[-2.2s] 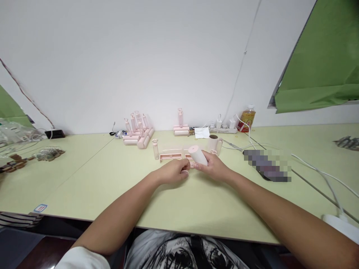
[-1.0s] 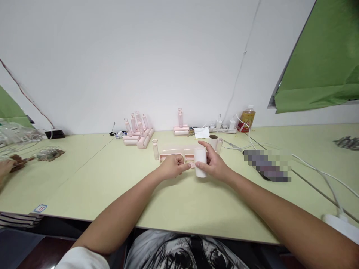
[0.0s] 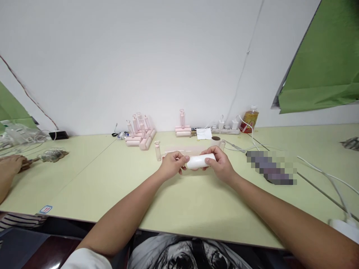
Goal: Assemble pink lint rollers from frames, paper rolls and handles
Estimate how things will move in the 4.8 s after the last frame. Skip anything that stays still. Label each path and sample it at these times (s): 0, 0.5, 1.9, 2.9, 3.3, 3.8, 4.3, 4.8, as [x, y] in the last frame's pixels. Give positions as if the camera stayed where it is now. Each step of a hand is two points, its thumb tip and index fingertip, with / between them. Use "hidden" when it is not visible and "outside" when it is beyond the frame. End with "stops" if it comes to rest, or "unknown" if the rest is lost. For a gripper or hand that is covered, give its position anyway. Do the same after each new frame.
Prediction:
white paper roll: [200, 161] [200, 161] [201, 157] [203, 153] stops
pink roller frame: [164, 158] [164, 158] [164, 158] [164, 158] [164, 158] [164, 158] [169, 161] [173, 164]
round pink end cap: [186, 161] [185, 161] [186, 155] [189, 150] [189, 151] [189, 150] [191, 149] [192, 149]
left hand: [190, 157]/[185, 163] [189, 155]/[185, 162] [181, 148]/[183, 154] [189, 160]/[188, 147] [188, 160]/[188, 148] [188, 159]/[189, 149] [180, 154]/[168, 138] [184, 159]/[181, 144]
right hand: [205, 159]/[207, 156] [205, 160]/[203, 156] [206, 156]/[203, 152] [209, 153]/[207, 149] [209, 153]/[207, 149] [209, 153]/[207, 149] [210, 151]/[209, 148] [211, 150]/[210, 148]

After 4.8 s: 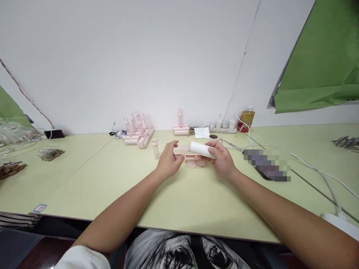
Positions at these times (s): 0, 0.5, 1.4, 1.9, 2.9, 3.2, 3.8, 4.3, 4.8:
white paper roll: [203, 150] [202, 151] [191, 168] [190, 168] [194, 170] [194, 171] [193, 171] [194, 174] [197, 174]
pink roller frame: [171, 162] [174, 164] [183, 172] [183, 171] [187, 161] [187, 161] [189, 176] [192, 180] [197, 182]
left hand: [182, 157]/[179, 142] [173, 168]/[172, 164] [186, 152]/[185, 154] [186, 151]/[186, 154] [194, 162]/[191, 156] [194, 160]/[188, 161] [192, 166]/[182, 167] [190, 166]/[181, 170] [192, 168]/[183, 177]
right hand: [208, 147]/[207, 145] [208, 148]/[207, 145] [196, 157]/[196, 155] [198, 152]/[190, 152] [197, 156]/[183, 165] [194, 158]/[186, 168] [190, 171]/[186, 170] [189, 175]/[190, 177] [194, 177]/[190, 175]

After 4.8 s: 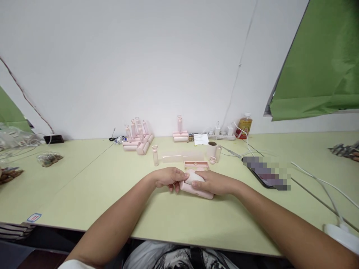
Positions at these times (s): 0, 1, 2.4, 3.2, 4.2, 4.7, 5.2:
pink roller frame: [196, 191] [190, 187] [193, 188] [192, 189] [194, 190] [195, 190] [195, 187]
left hand: [192, 176]/[183, 184] [190, 170]/[183, 171] [191, 166]/[185, 169] [192, 169]/[184, 168] [192, 168]/[183, 167] [191, 170]/[184, 170] [191, 165]/[187, 170]
right hand: [193, 185]/[190, 183] [193, 191]/[188, 183] [189, 182]/[181, 168] [190, 181]/[181, 172] stops

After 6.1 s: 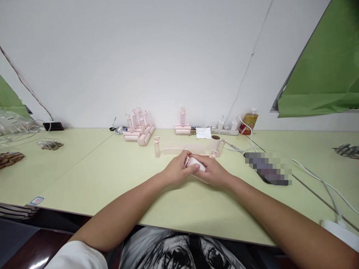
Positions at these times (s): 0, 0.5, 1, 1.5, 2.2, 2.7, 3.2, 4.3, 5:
clear plastic roller cover: [173, 150] [173, 150] [173, 150] [173, 150] [173, 150] [173, 150] [178, 151] [175, 160] [175, 160]
left hand: [199, 166]/[194, 158] [199, 166]/[194, 158] [198, 163]/[192, 159] [198, 163]/[190, 165] [198, 164]/[192, 163] [180, 150]/[179, 149] [176, 157]/[175, 145] [166, 141]/[163, 131] [160, 140]/[159, 142]
right hand: [190, 170]/[186, 164] [191, 170]/[184, 162] [191, 167]/[187, 158] [191, 167]/[187, 162] [191, 168]/[188, 167] [192, 164]/[190, 157] stops

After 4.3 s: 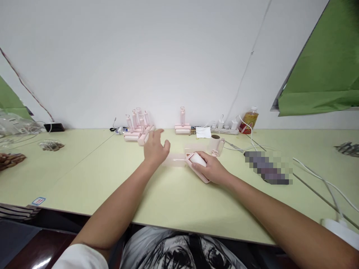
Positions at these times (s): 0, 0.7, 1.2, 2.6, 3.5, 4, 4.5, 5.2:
white paper roll: [198, 161] [198, 162] [198, 162] [198, 174] [201, 177] stops
pink roller frame: [196, 170] [197, 171] [197, 172] [200, 183] stops
pink roller handle: hidden [164, 147] [169, 149] [183, 147] [194, 159] [194, 159] [193, 160] [192, 164]
left hand: [165, 141]/[163, 132] [160, 140]/[159, 142] [165, 153]/[162, 152] [186, 145]/[181, 148] [194, 163]/[191, 163] [190, 158]/[191, 162] [193, 164]/[189, 168] [194, 170]/[190, 167]
right hand: [193, 163]/[191, 156] [193, 164]/[191, 157] [193, 165]/[190, 158] [193, 177]/[191, 173] [198, 160]/[203, 170] [198, 160]/[203, 170] [197, 161]/[202, 170] [197, 163]/[203, 173]

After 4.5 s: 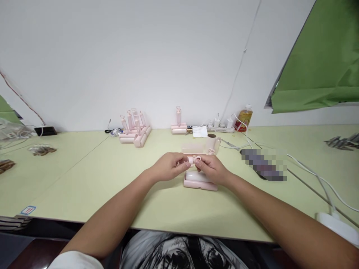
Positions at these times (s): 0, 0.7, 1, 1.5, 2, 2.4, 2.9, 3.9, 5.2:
white paper roll: [199, 177] [199, 177] [199, 177] [199, 177] [199, 177] [199, 177] [198, 173] [208, 161] [203, 165]
pink roller frame: [200, 185] [200, 185] [200, 185] [200, 185] [200, 185] [200, 185] [201, 183] [202, 163] [197, 167]
pink roller handle: [190, 160] [189, 164] [189, 163] [189, 163] [188, 159] [184, 149] [185, 152] [189, 162] [188, 167]
left hand: [190, 164]/[186, 168] [191, 170]/[187, 167] [191, 170]/[185, 166] [192, 171]/[182, 166] [192, 166]/[188, 154] [181, 144]/[182, 142] [187, 154]/[185, 161] [191, 165]/[189, 171] [191, 170]/[187, 174]
right hand: [194, 160]/[199, 170] [194, 163]/[200, 173] [194, 163]/[199, 173] [194, 163]/[199, 173] [197, 157]/[199, 170] [195, 158]/[191, 166] [193, 180]/[192, 175] [199, 152]/[199, 152] [194, 157]/[196, 157]

